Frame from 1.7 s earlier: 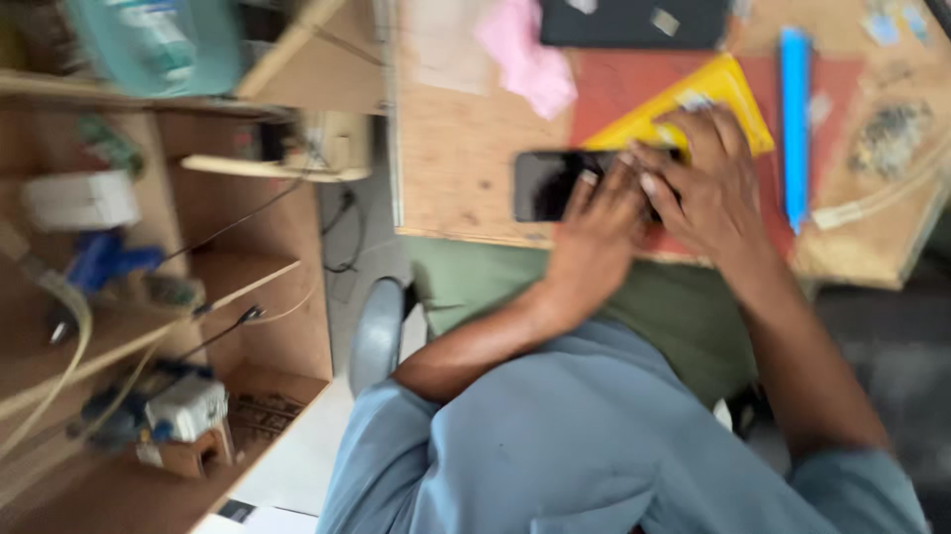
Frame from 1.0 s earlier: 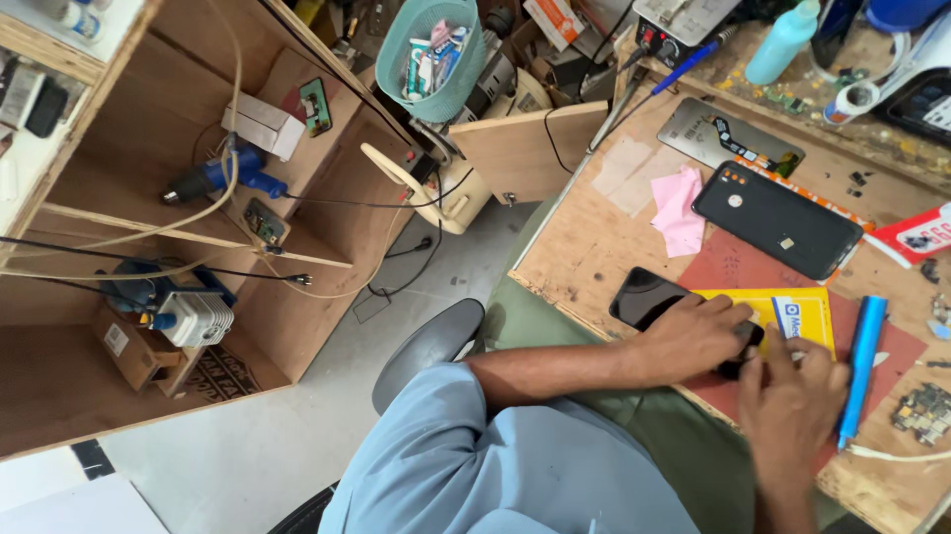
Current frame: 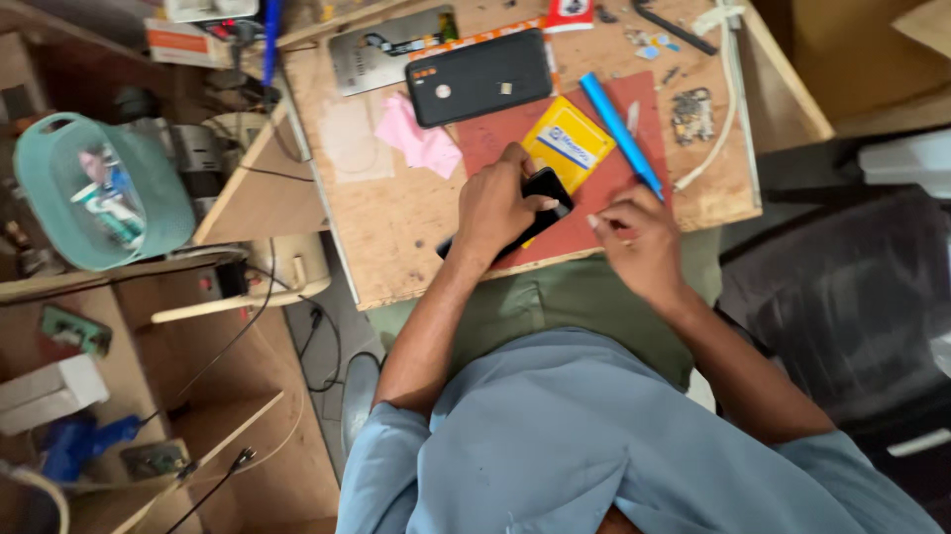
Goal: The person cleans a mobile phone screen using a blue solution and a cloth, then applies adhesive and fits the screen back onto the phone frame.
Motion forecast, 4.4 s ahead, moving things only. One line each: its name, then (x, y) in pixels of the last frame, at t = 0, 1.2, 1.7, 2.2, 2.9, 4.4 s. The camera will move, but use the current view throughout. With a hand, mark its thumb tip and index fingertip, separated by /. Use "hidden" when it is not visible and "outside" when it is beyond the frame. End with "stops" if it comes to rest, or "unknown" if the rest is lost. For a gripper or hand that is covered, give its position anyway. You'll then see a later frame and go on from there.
black smartphone: (513, 217) (545, 198) (542, 200) (544, 198) (559, 180) (565, 190)
flat yellow packet: (562, 148) (562, 148) (562, 148) (562, 148) (577, 147) (559, 222)
left hand: (549, 203)/(522, 166) (532, 169)/(531, 145) (528, 166)/(526, 143) (527, 163)/(525, 140) (540, 158)/(534, 125) unknown
right hand: (589, 222)/(596, 215) (539, 184)/(538, 132) (533, 181)/(532, 130) (532, 188)/(538, 130) (565, 230)/(586, 149) (604, 216)/(612, 206)

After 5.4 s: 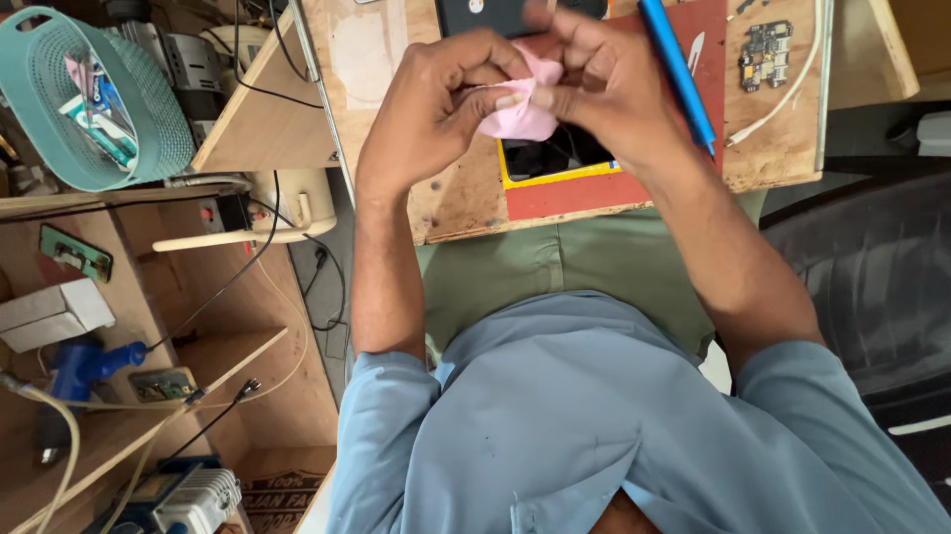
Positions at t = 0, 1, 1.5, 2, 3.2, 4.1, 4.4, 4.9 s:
black smartphone: (572, 148) (572, 148) (572, 148) (572, 148) (572, 148) (572, 148) (572, 148) (571, 124)
pink cleaning cloth: (520, 101) (545, 134) (664, 152) (766, 171) (705, 169) (620, 117) (639, 122) (627, 146)
light blue needle-tip bottle: hidden hidden hidden (481, 54) (500, 148) (416, 106) stops
left hand: (504, 83)/(509, 72) (559, 130)/(564, 90) unknown
right hand: (537, 100)/(534, 44) (593, 123)/(613, 65) (683, 161)/(705, 163) (797, 165)/(818, 164) (689, 170)/(698, 170) (626, 147)/(610, 117) (639, 148)/(638, 132) (624, 170)/(617, 141)

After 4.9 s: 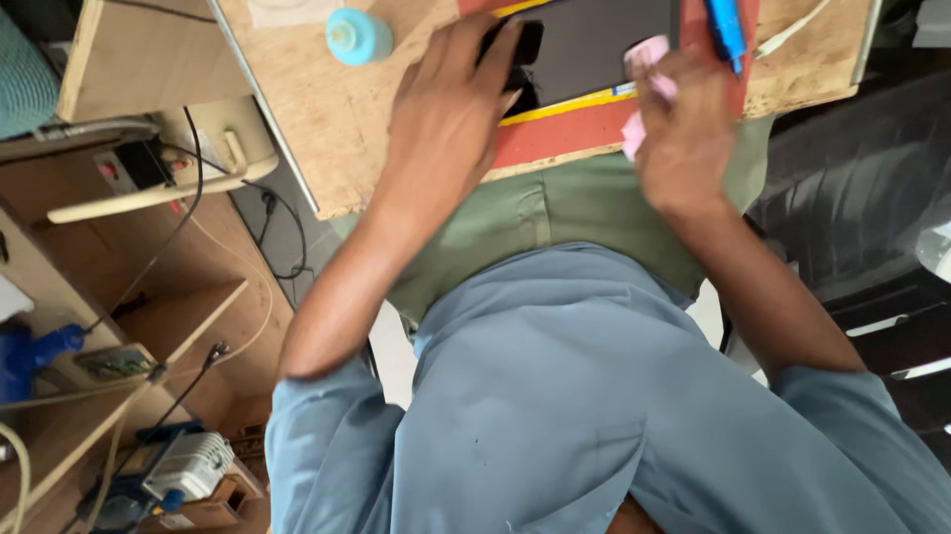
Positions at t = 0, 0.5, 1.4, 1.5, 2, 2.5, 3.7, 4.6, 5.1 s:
black smartphone: (576, 47) (582, 43) (591, 35) (589, 37) (594, 35) (565, 38) (570, 42) (581, 31) (570, 45)
pink cleaning cloth: (648, 74) (657, 59) (675, 61) (681, 72) (663, 6) outside (510, 8) (517, 93) (499, 31)
right hand: (632, 99)/(625, 61) (637, 98)/(634, 55) (666, 106)/(674, 29) (673, 105)/(674, 32) (668, 55)/outside (662, 36)/outside (545, 39)/(487, 21) (546, 94)/(495, 86) (531, 75)/(486, 66)

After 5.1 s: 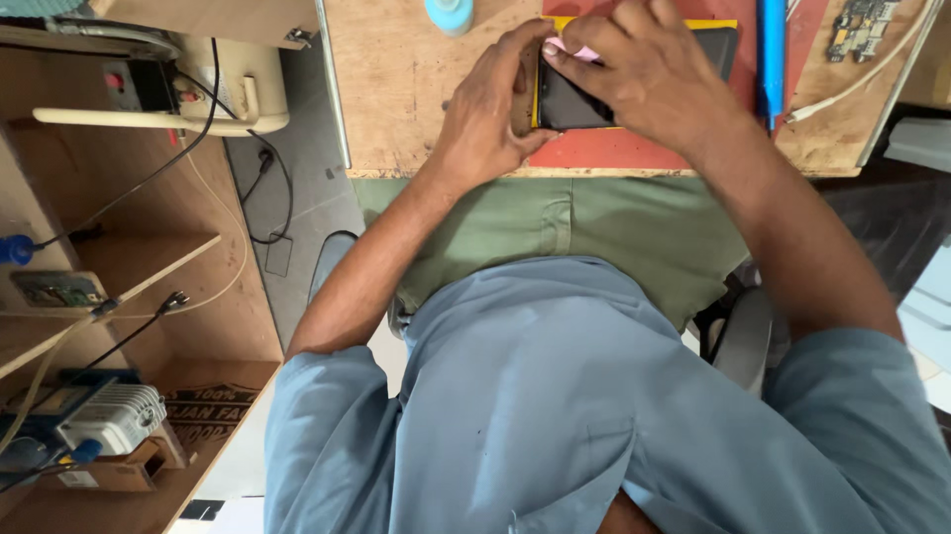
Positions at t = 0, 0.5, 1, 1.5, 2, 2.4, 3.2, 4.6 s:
black smartphone: (632, 80) (639, 74) (644, 77) (640, 77) (638, 80) (644, 75) (654, 77) (656, 83)
pink cleaning cloth: (572, 52) (558, 91) (582, 105) (578, 115) (615, 117) (580, 121) (680, 119) (579, 91)
left hand: (556, 142)/(544, 26) (553, 135)/(541, 19) (528, 103)/(562, 22) (549, 90)/(574, 31) (550, 92)/(576, 33) (546, 93)/(578, 33) (570, 146)/(582, 36) (557, 155)/(578, 40)
right hand: (591, 99)/(552, 81) (597, 109)/(555, 94) (602, 142)/(567, 123) (591, 144)/(559, 126) (628, 151)/(599, 128) (592, 155)/(566, 127) (650, 162)/(663, 127) (609, 137)/(611, 88)

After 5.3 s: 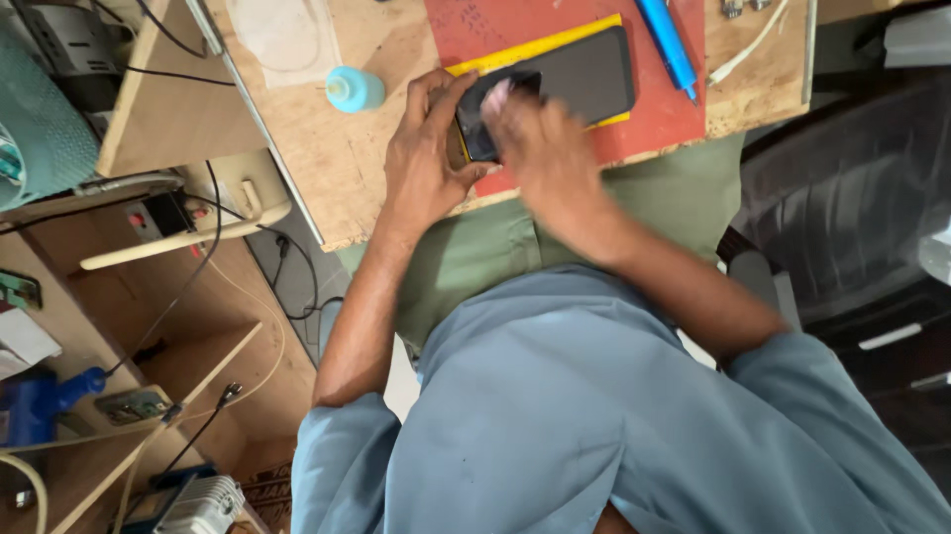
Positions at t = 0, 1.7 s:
pink cleaning cloth: (498, 98) (533, 157)
left hand: (492, 171)/(470, 73) (363, 140)/(256, 69)
right hand: (529, 131)/(518, 88) (548, 150)/(506, 104)

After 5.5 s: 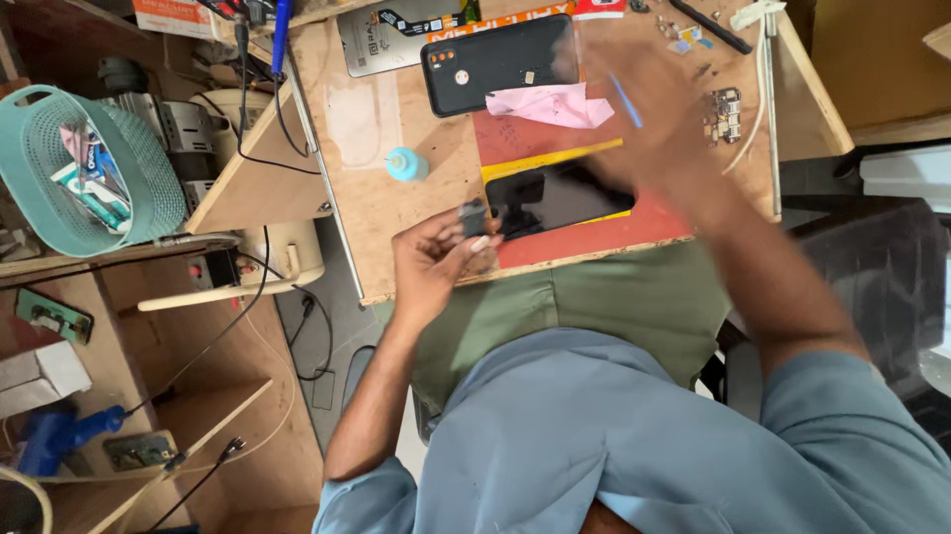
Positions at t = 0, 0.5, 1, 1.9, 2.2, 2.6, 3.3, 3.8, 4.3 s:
small dark block: (474, 220) (466, 238) (474, 231) (499, 229) (504, 224) (494, 228) (507, 234) (427, 199) (426, 200)
left hand: (481, 241)/(481, 213) (466, 253)/(473, 230) (463, 229)/(479, 215) (485, 225)/(504, 220) (498, 236)/(498, 212) (500, 242)/(488, 214) (505, 247)/(502, 226) (437, 208)/(422, 190) (434, 214)/(419, 188)

